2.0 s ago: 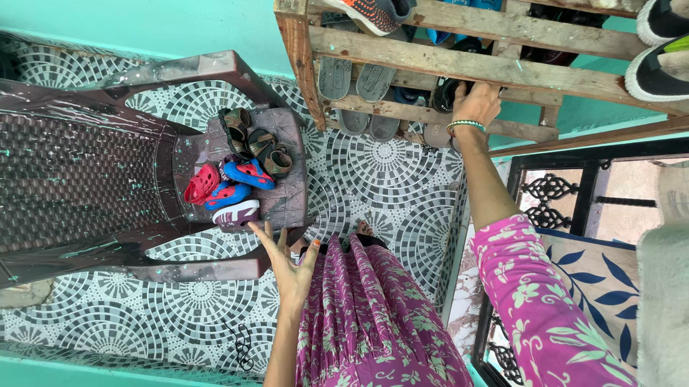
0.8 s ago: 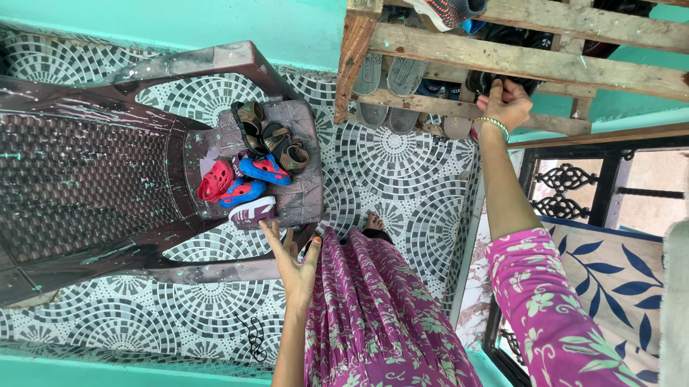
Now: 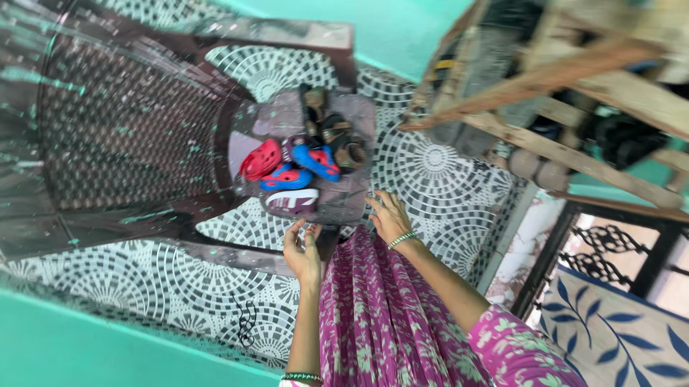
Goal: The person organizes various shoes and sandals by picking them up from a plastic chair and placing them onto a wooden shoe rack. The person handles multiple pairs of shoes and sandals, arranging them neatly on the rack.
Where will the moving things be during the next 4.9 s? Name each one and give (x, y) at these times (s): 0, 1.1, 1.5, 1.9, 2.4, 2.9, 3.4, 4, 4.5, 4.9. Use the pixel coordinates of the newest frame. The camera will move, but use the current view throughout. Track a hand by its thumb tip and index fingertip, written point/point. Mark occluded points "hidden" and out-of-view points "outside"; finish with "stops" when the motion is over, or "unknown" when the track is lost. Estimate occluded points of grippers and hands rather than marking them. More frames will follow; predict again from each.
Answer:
purple slip-on shoe: (292, 202) (312, 199) (313, 193) (308, 184) (267, 185) (279, 195) (319, 221) (349, 228) (365, 242) (388, 250)
purple slip-on shoe: (291, 151) (291, 151) (299, 139) (284, 125) (290, 124) (400, 148) (475, 181) (484, 176) (482, 186) (448, 228)
left hand: (309, 231)/(304, 222) (305, 199)/(274, 195) (308, 194)/(283, 198) (305, 184)/(287, 184) (245, 179)/(243, 168) (261, 191)/(262, 182) (307, 210)/(303, 196) (337, 223)/(331, 209) (346, 224)/(356, 211) (357, 229)/(392, 211)
right hand: (373, 217)/(368, 198) (301, 131)/(298, 123) (304, 125)/(302, 121) (297, 119)/(295, 112) (322, 120)/(323, 100) (430, 152)/(427, 129) (483, 167)/(480, 152) (510, 175)/(511, 160) (506, 187)/(506, 169) (471, 232)/(469, 208)

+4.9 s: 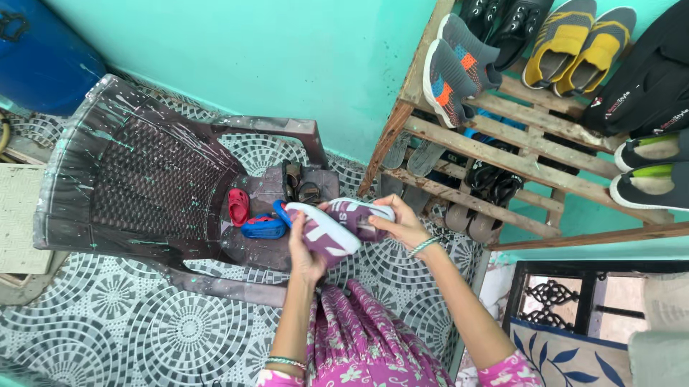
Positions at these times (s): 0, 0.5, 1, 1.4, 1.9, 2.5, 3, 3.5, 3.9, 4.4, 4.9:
purple slip-on shoe: (323, 233) (321, 217) (245, 200) (255, 207) (371, 182) (562, 97) (558, 93) (569, 92) (562, 103) (559, 100) (552, 104)
purple slip-on shoe: (360, 217) (383, 217) (393, 215) (389, 235) (522, 167) (572, 123) (570, 122) (599, 116) stops
left hand: (301, 214)/(326, 209) (324, 206)/(323, 190) (240, 179)/(265, 175) (265, 178)/(270, 180) (369, 156)/(366, 155) (597, 88)/(554, 58) (586, 88)/(538, 52) (581, 105)/(532, 78) (547, 120)/(538, 86) (547, 118)/(534, 86) (477, 171)/(474, 150)
right hand: (374, 219)/(375, 208) (386, 229)/(372, 198) (400, 219)/(385, 199) (394, 236)/(386, 218) (543, 177)/(539, 163) (589, 138)/(595, 127) (592, 134)/(588, 127) (605, 127)/(619, 123) (609, 126)/(618, 120) (623, 129)/(623, 122) (561, 140)/(577, 134)

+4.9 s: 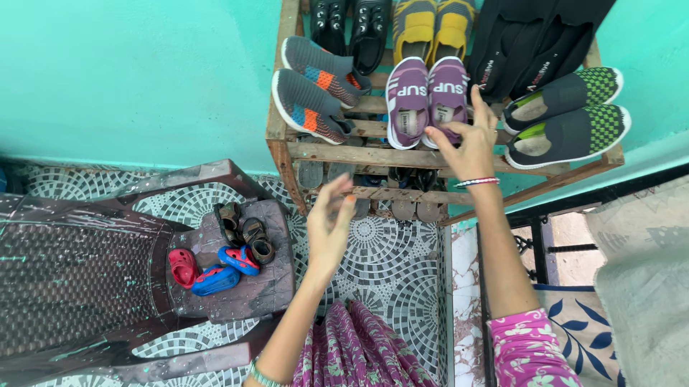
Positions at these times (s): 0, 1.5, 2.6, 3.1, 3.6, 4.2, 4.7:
purple slip-on shoe: (448, 100) hidden hidden hidden hidden (407, 165) (407, 165)
olive-brown strap sandal: (257, 240) (257, 240) (316, 283) (349, 254) (343, 192) (297, 195) (296, 196)
olive-brown strap sandal: (228, 223) (228, 223) (209, 242) (244, 289) (294, 280) (318, 277) (336, 254)
left hand: (350, 200)/(344, 178) (227, 305)/(220, 303) (204, 256)/(197, 253) (225, 299)/(226, 285) (275, 275)/(278, 265) (300, 270)/(309, 255) (323, 243)/(325, 228)
right hand: (428, 133)/(441, 123) (263, 273)/(260, 252) (326, 285)/(331, 276) (365, 275)/(366, 258) (348, 197)/(350, 189) (301, 197)/(310, 196) (337, 260)/(337, 239)

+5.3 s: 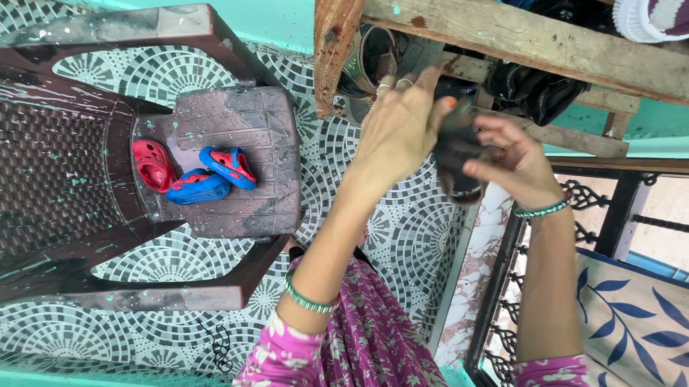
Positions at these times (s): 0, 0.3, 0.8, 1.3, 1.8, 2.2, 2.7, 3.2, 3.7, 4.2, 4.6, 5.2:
olive-brown strap sandal: (460, 145) (432, 80) (436, 84) stops
blue and red clog: (228, 168) (228, 168) (228, 168) (228, 168) (244, 162) (223, 163) (339, 181) (505, 201) (657, 137) (656, 135) outside outside
blue and red clog: (198, 187) (198, 187) (198, 187) (198, 187) (201, 181) (208, 187) (218, 182) (301, 209) (462, 220) (550, 201) (568, 197) (608, 214)
pair of small black shoes: (535, 91) (535, 91) (535, 91) (535, 91) (535, 91) (535, 91) (535, 91) (535, 91) (535, 91) (535, 91) (535, 91) (541, 117)
left hand: (444, 102)/(433, 75) (376, 150)/(385, 131) (242, 182)/(251, 172) (199, 205)/(201, 202) (218, 202)/(193, 161) (223, 197)/(224, 175) (228, 184)/(207, 171) (308, 219)/(279, 193) (437, 212)/(426, 189) (504, 176)/(527, 177) (512, 171)/(542, 177) (579, 117)/(569, 95)
right hand: (466, 166)/(472, 122) (451, 63)/(463, 68) (455, 71)/(482, 67) (249, 164)/(250, 142) (260, 187)/(266, 163) (254, 162)/(259, 159) (367, 186)/(375, 194) (509, 225)/(537, 218) (595, 157)/(616, 150) (587, 160)/(598, 147) (609, 234)/(634, 192) (603, 244)/(627, 233)

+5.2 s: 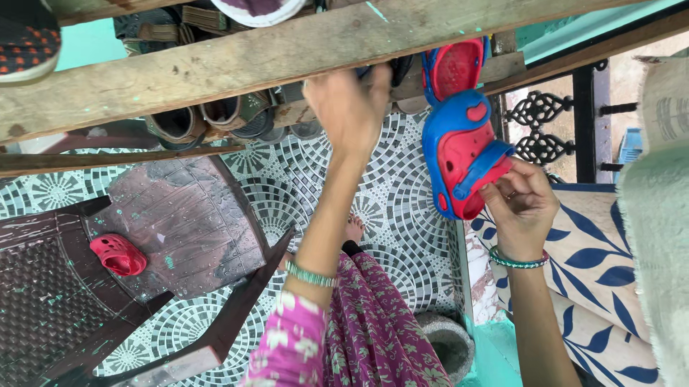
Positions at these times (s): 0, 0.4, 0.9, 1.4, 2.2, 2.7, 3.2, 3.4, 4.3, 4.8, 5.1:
blue and red clog: (454, 69) (454, 69) (454, 69) (463, 59) (471, 50) (464, 54) stops
blue and red clog: (465, 154) (450, 180) (432, 106) (442, 90) (542, 143) (412, 78) (391, 84) (371, 77) stops
small red clog: (118, 255) (118, 255) (118, 255) (118, 255) (118, 255) (118, 255) (118, 255) (118, 255) (118, 255) (88, 288) (82, 270)
pair of small black shoes: (382, 73) (374, 74) (347, 77) (325, 71) stops
left hand: (381, 70)/(356, 54) (385, 51)/(353, 43) (340, 60)/(314, 55) (386, 88)/(385, 65) (492, 66)/(490, 42) (312, 198)/(315, 187) (242, 277)/(241, 267) (205, 293)/(202, 286) (171, 330)/(162, 323) (178, 325)/(172, 317) (184, 328)/(178, 320)
right hand: (481, 184)/(502, 162) (472, 205)/(489, 182) (451, 127)/(472, 105) (468, 110)/(486, 82) (550, 174)/(570, 163) (433, 64)/(448, 44) (409, 72)/(426, 38) (337, 133)/(358, 116) (179, 275)/(174, 277) (137, 285)/(126, 264) (145, 252)/(152, 247)

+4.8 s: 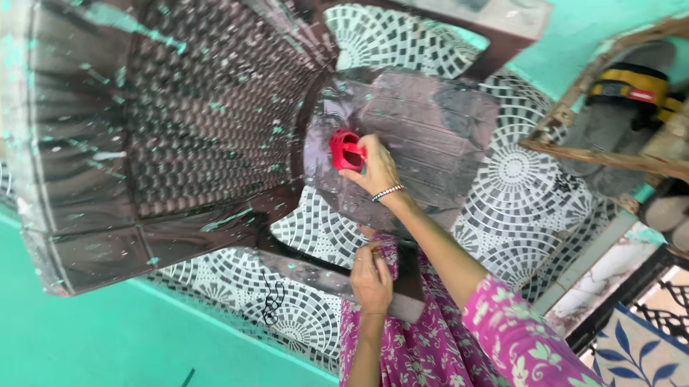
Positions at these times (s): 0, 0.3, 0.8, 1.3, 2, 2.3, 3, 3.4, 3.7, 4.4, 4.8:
small red clog: (346, 151) (418, 158) (596, 246) (613, 201) (647, 204) stops
brown plastic chair: (304, 140) (304, 140) (304, 140) (304, 140) (305, 130) (303, 125) (308, 113) (292, 75) (320, 48) (356, 66) (356, 66)
left hand: (377, 256)/(377, 244) (368, 259)/(367, 246) (371, 255)/(371, 245) (361, 258)/(354, 248) (291, 256)/(302, 250) (294, 223)/(300, 215) (272, 210)/(275, 203) (255, 194)/(214, 199) (259, 157)/(196, 152) (397, 251)/(388, 234) outside
right hand: (345, 174)/(358, 148) (429, 175)/(420, 169) (552, 270)/(562, 262) (590, 202)/(616, 189) (522, 323)/(533, 303) (511, 316)/(519, 297) (502, 305)/(509, 286) (499, 292)/(505, 276) (487, 282)/(494, 263) outside outside

